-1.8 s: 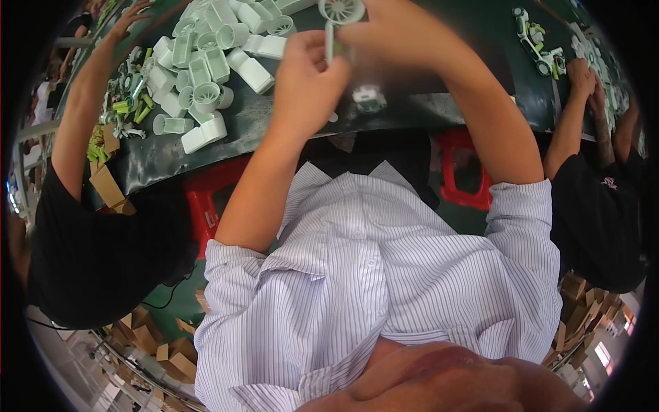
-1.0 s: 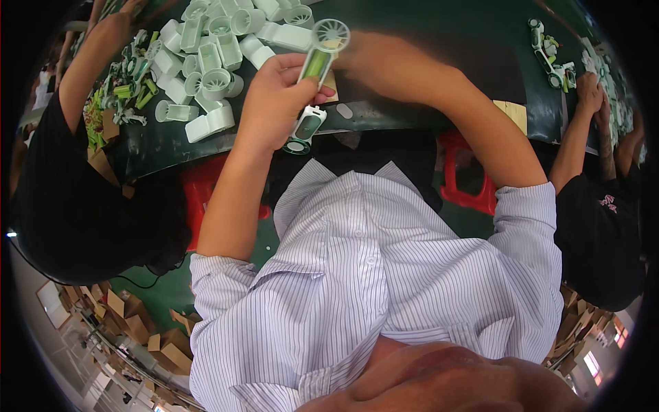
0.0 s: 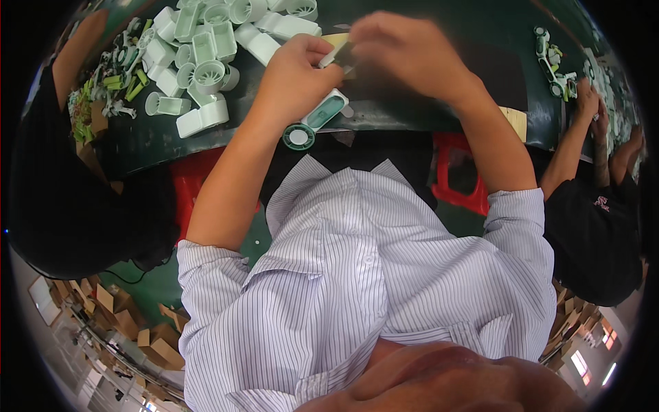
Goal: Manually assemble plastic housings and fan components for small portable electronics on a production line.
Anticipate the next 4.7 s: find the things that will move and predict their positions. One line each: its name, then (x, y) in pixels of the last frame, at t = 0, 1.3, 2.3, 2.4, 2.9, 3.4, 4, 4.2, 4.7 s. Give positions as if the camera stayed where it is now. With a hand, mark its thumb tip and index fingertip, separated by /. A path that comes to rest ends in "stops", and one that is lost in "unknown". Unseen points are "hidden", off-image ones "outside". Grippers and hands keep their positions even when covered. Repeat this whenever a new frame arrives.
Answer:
mint fan housing with round grille: (335, 54) (335, 56) (330, 63) (333, 60) (335, 55) (348, 45) (357, 43) (361, 29) (348, 0)
fan front cover with motor and blades: (317, 118) (324, 121) (335, 123) (334, 122) (334, 120) (337, 125) (348, 129) (351, 118) (365, 85)
lime green cylindrical battery: hidden hidden (328, 63) (328, 63) (329, 67) (329, 71) (336, 57) (338, 52) (345, 39)
left hand: (334, 68)/(328, 51) (334, 66)/(333, 56) (330, 77)/(350, 56) (331, 79)/(347, 55) (330, 73)/(342, 49) (339, 73)/(346, 43) (352, 61)/(350, 41) (360, 47)/(358, 32) (332, 11)/(357, 7)
right hand: (369, 46)/(354, 35) (363, 52)/(357, 44) (358, 62)/(344, 50) (354, 56)/(352, 42) (354, 44)/(359, 17) (379, 20)/(367, 15) (389, 24)/(376, 10) (389, 8)/outside (386, 91)/(342, 141)

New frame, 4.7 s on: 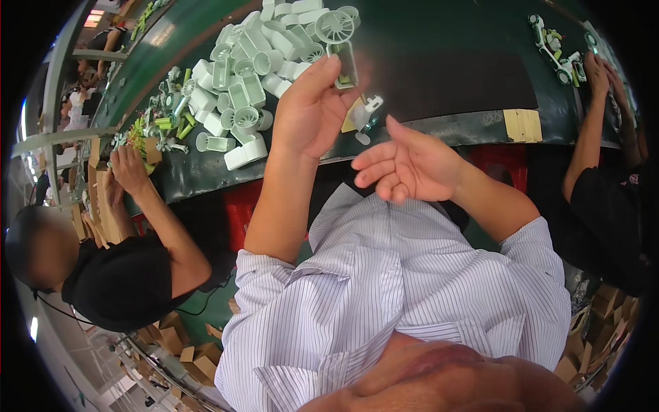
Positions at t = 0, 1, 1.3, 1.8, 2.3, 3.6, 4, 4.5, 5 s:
mint fan housing with round grille: (339, 46) (308, 82) (313, 81) (313, 81) (316, 81) (350, 85) (354, 82) (374, 76) hidden
fan front cover with motor and blades: (369, 115) (399, 57) (386, 47) (366, 56) (338, 65) (335, 104) (337, 101) (371, 83) hidden
left hand: (327, 59)/(350, 49) (344, 95)/(322, 67) (352, 94)/(334, 74) (356, 95)/(332, 73) (364, 96)/(331, 63) (354, 115)/(342, 68) (356, 108)/(348, 62) (311, 33)/(356, 53) (316, 57)/(344, 62)
right hand: (390, 118)/(357, 166) (383, 89)/(373, 63) (380, 83)/(368, 62) (374, 89)/(368, 64) (371, 88)/(359, 65) (384, 109)/(375, 65) (381, 97)/(375, 61) (393, 68)/(363, 89) unknown

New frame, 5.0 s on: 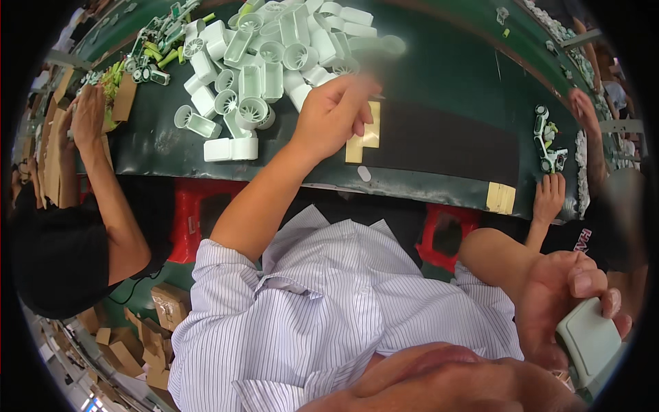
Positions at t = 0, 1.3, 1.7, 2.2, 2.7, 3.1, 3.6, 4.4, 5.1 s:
mint fan housing with round grille: (589, 345) (495, 12) (495, 12) (495, 12) (495, 12) (495, 12) (495, 12) hidden hidden
mint fan housing with round grille: (376, 46) (376, 46) (376, 46) (376, 46) (376, 46) (376, 46) (380, 60) (389, 91) (399, 99)
fan front cover with motor and blades: hidden (529, 31) (519, 31) (464, 89) (411, 216) (425, 201) (443, 195) (438, 182) (423, 180)
lime green cylindrical battery: hidden (533, 52) (530, 32) (494, 43) (407, 144) (420, 147) (453, 136) (427, 116) (400, 116)
left hand: (360, 77)/(377, 91) (403, 162)/(405, 139) (396, 144)/(397, 128) (482, 49)/(464, 12) (425, 158)/(426, 138) (432, 161)/(434, 143) (378, 52)/(369, 29) (401, 75)/(403, 87) (418, 118)/(411, 86)
right hand: (537, 373)/(620, 327) (534, 43)/(543, 49) (529, 29)/(538, 36) (497, 55)/(492, 39) (420, 174)/(430, 161) (428, 169)/(427, 150) (458, 156)/(449, 139) (439, 141)/(430, 126) (418, 132)/(424, 131)

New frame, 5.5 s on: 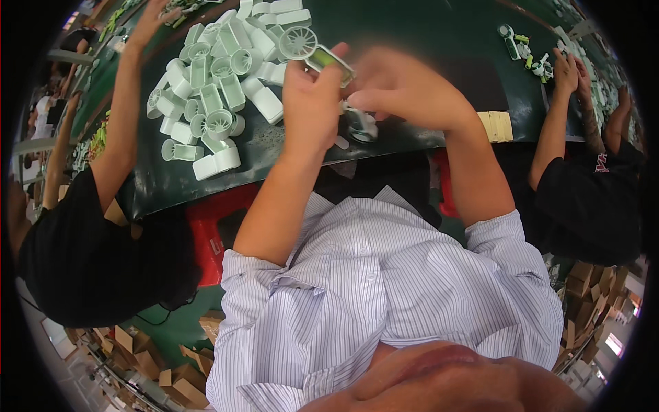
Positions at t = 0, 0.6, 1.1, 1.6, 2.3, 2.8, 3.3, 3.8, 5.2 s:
mint fan housing with round grille: (314, 54) (304, 57) (295, 77) (304, 78) (299, 98) (314, 98) (327, 108) stops
fan front cover with motor and blades: (360, 124) (351, 135) (351, 135) (351, 135) (319, 167) (334, 165) (328, 170) stops
lime green cylindrical battery: (328, 62) (314, 70) (305, 88) (311, 91) (302, 114) (314, 112) (326, 112) hidden hidden
left hand: (338, 63)/(325, 48) (326, 79)/(320, 58) (315, 94)/(319, 75) (324, 100)/(325, 82) (310, 123)/(315, 110) (322, 122)/(319, 106) (329, 120)/(324, 102) (327, 126)/(324, 108) (330, 126)/(329, 107)
right hand: (354, 93)/(363, 85) (335, 94)/(343, 91) (330, 107)/(323, 94) (331, 117)/(340, 113) (355, 111)/(340, 98) (355, 121)/(350, 113) (350, 111)/(335, 97) (348, 107)/(339, 100) (352, 109)/(338, 107)

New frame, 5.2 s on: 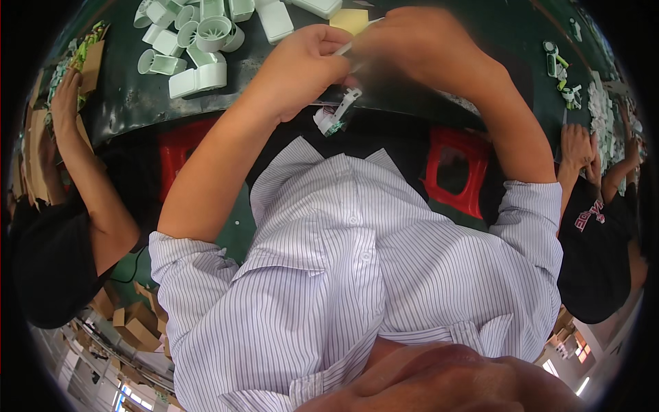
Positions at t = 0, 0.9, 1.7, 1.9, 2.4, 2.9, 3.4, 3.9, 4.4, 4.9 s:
mint fan housing with round grille: (350, 44) (351, 49) (354, 49) (360, 47) (362, 45) (366, 43) (365, 39) (356, 67) outside (428, 5)
fan front cover with motor and blades: (337, 112) (340, 112) (342, 111) (343, 112) (343, 111) (343, 111) (343, 109) (327, 142) (386, 63) (393, 82)
lime green cylindrical battery: hidden hidden (345, 59) (346, 62) hidden hidden hidden (337, 98) (367, 76) (408, 49)
left hand: (347, 65)/(350, 44) (347, 62)/(351, 40) (347, 57)/(348, 41) (352, 56)/(350, 40) (351, 64)/(356, 43) (358, 58)/(359, 41) (358, 54)/(358, 40) (351, 72)/(368, 82) (390, 3)/outside (403, 1)/(434, 7)
right hand: (383, 52)/(367, 44) (371, 36)/(374, 29) (375, 37)/(374, 25) (382, 34)/(372, 21) (394, 30)/(383, 15) (399, 36)/(389, 16) (394, 23)/(382, 12) (379, 34)/(363, 32) (445, 89)/(402, 130) (417, 46)/(384, 64)

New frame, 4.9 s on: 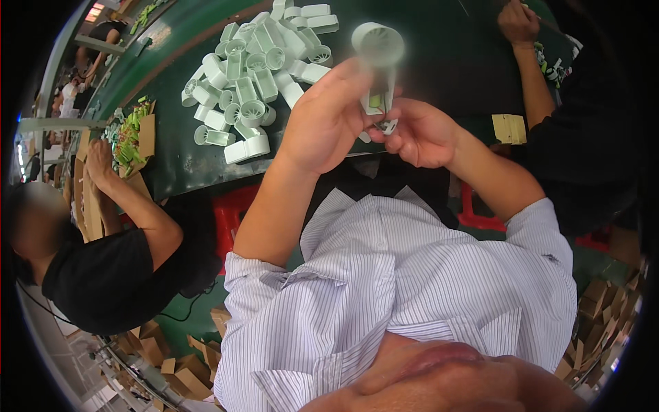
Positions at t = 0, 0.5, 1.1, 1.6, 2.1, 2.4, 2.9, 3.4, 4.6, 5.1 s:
mint fan housing with round grille: (378, 64) (319, 58) (322, 65) (331, 68) (329, 68) (323, 68) (354, 79) (355, 81) (349, 95) (354, 88)
fan front cover with motor and blades: (382, 127) (389, 60) (390, 62) (369, 62) (351, 62) (341, 66) (351, 100) (352, 100) (378, 66) (391, 62)
lime green cylindrical battery: (376, 101) (342, 82) hidden hidden hidden hidden hidden hidden hidden hidden
left hand: (358, 71)/(386, 62) (312, 69)/(329, 50) (334, 80)/(328, 53) (346, 87)/(336, 60) (352, 83)/(329, 54) (346, 67)/(325, 45) (356, 111)/(340, 56) (356, 113)/(341, 61) (373, 106)/(351, 84) (380, 110)/(361, 71)
right hand: (391, 94)/(371, 115) (382, 94)/(373, 70) (375, 92)/(375, 63) (373, 95)/(377, 71) (368, 94)/(372, 71) (366, 97)/(365, 68) (383, 108)/(377, 67) (382, 112)/(373, 70) (394, 82)/(381, 70) (412, 62)/(381, 67)

